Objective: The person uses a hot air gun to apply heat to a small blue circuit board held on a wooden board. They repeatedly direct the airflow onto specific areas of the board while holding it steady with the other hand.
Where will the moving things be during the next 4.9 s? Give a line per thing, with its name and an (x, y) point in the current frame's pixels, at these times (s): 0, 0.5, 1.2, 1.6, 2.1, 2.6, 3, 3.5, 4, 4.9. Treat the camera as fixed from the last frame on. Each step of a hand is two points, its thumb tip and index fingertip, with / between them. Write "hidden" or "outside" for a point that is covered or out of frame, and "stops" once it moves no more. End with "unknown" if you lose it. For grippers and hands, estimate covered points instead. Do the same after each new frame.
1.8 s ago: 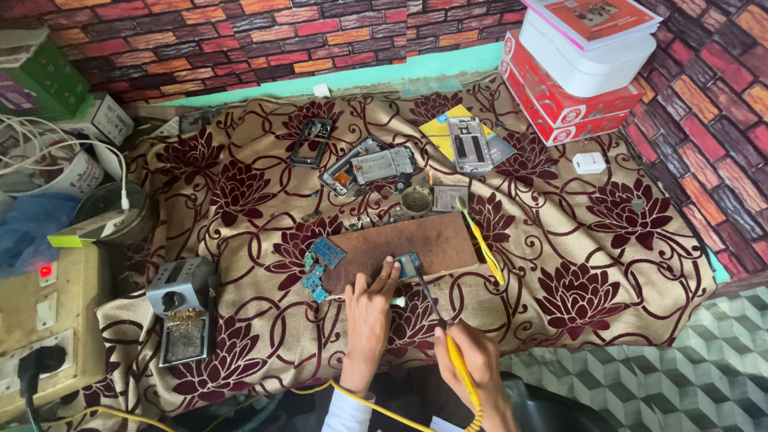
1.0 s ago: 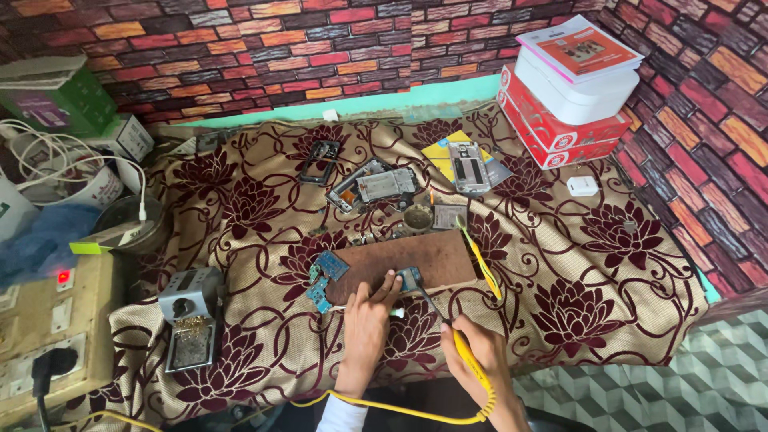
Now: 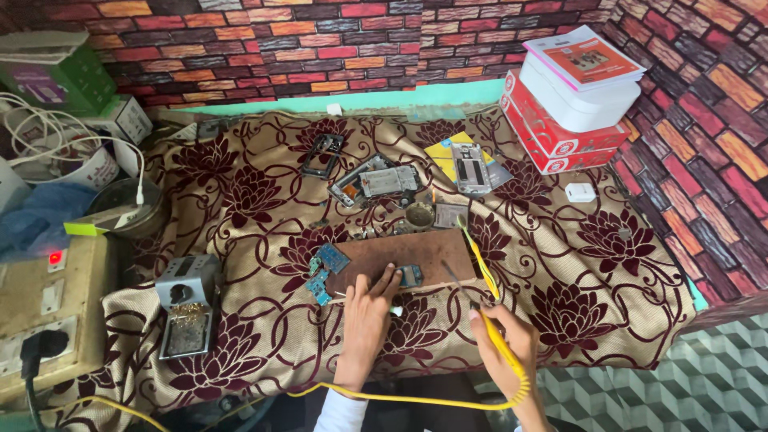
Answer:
yellow soldering iron: (486, 322) (478, 329) (481, 333) (488, 325) (490, 322) (493, 313) (489, 272) (469, 248) (467, 247) (466, 218)
left hand: (379, 305)/(396, 272) (386, 308)/(393, 272) (399, 295)/(395, 275) stops
right hand: (474, 317)/(480, 316) (470, 324)/(476, 330) (473, 330)/(479, 341) (478, 320)/(483, 330) (480, 317)/(486, 329) (481, 310)/(489, 323) (477, 273)/(489, 281) (459, 250)/(483, 251) (454, 254)/(471, 257) (456, 213)/(465, 223)

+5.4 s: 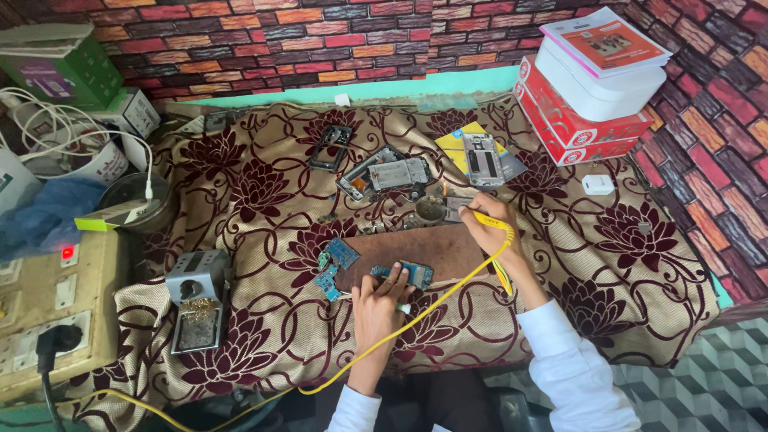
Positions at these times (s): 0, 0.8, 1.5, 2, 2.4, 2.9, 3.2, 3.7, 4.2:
yellow soldering iron: (473, 214) (505, 274) (503, 272) (505, 266) stops
right hand: (464, 209)/(472, 215) (495, 272)/(507, 282) (492, 272)/(504, 281) (496, 264)/(507, 275) (496, 262)/(504, 271) (498, 263)/(508, 272) stops

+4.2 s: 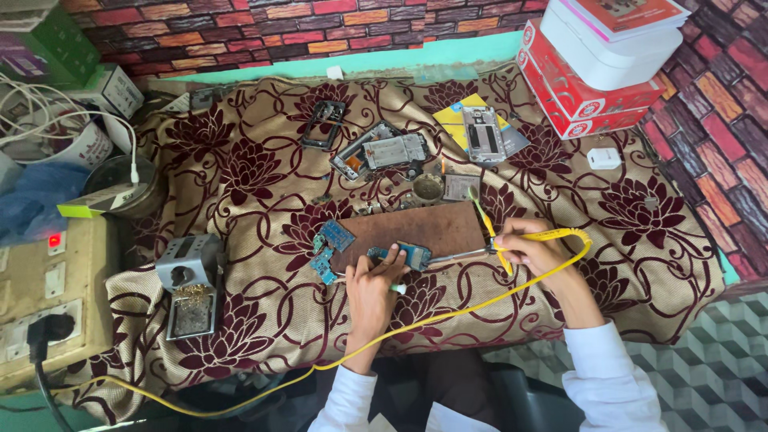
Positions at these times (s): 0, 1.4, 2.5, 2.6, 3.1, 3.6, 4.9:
yellow soldering iron: (506, 244) (503, 246) (515, 259) (510, 264) (508, 265) (508, 268) (505, 284)
right hand: (500, 241)/(511, 250) (494, 247)/(506, 256) (508, 257)/(519, 269) (504, 262)/(515, 273) (503, 262)/(514, 274) (500, 265)/(512, 277) (496, 285)/(506, 290)

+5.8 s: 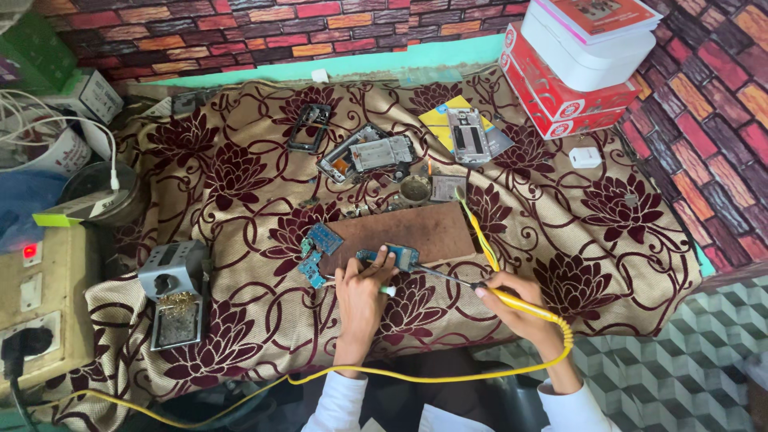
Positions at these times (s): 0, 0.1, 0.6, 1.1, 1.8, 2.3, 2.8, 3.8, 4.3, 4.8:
right hand: (480, 294)/(490, 293) (478, 296)/(486, 293) (487, 287)/(496, 290) (484, 290)/(494, 293) (490, 281)/(494, 297) (491, 289)/(495, 300) stops

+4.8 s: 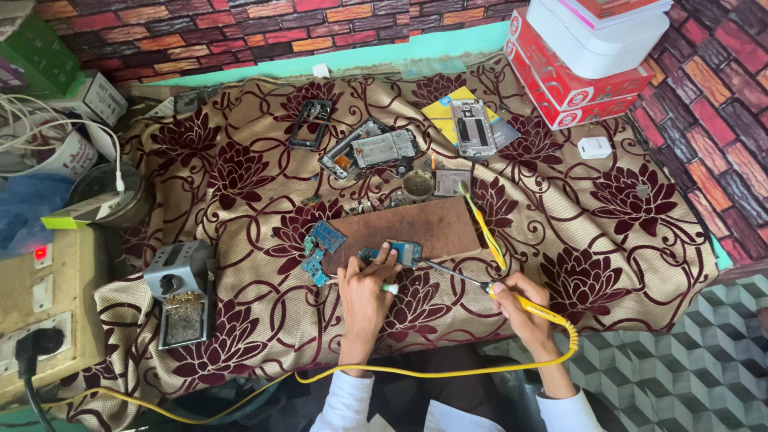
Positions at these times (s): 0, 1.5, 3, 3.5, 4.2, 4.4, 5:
yellow soldering iron: (502, 293) (500, 292) (503, 288) (485, 319) (472, 317) (470, 320) (449, 338)
left hand: (397, 273)/(393, 256) (397, 274)/(392, 256) (393, 277)/(394, 257) (399, 277)/(390, 264) (394, 283)/(396, 256) (392, 284)/(396, 255) (388, 288)/(395, 256)
right hand: (497, 287)/(501, 300) (493, 287)/(498, 300) (494, 286)/(498, 290) (472, 316)/(481, 312) (461, 312)/(472, 313) (459, 315)/(470, 325) (440, 332)/(448, 328)

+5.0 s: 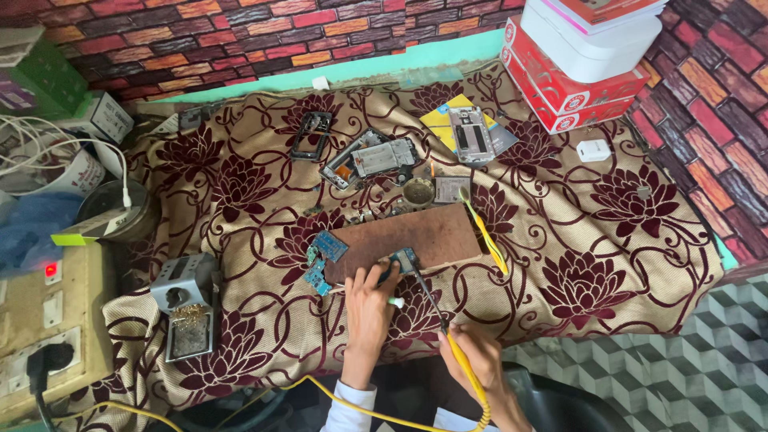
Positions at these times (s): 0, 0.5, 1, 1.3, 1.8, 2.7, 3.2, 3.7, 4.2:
yellow soldering iron: (451, 341) (462, 338) (450, 338) (478, 322) (474, 320) (465, 318) stops
right hand: (442, 336)/(450, 332) (450, 331)/(454, 340) (440, 330)/(448, 335) (470, 314)/(473, 326) (462, 316)/(469, 320) (455, 314)/(462, 323) (454, 315)/(461, 324) (455, 316)/(462, 324) (450, 313)/(460, 319)

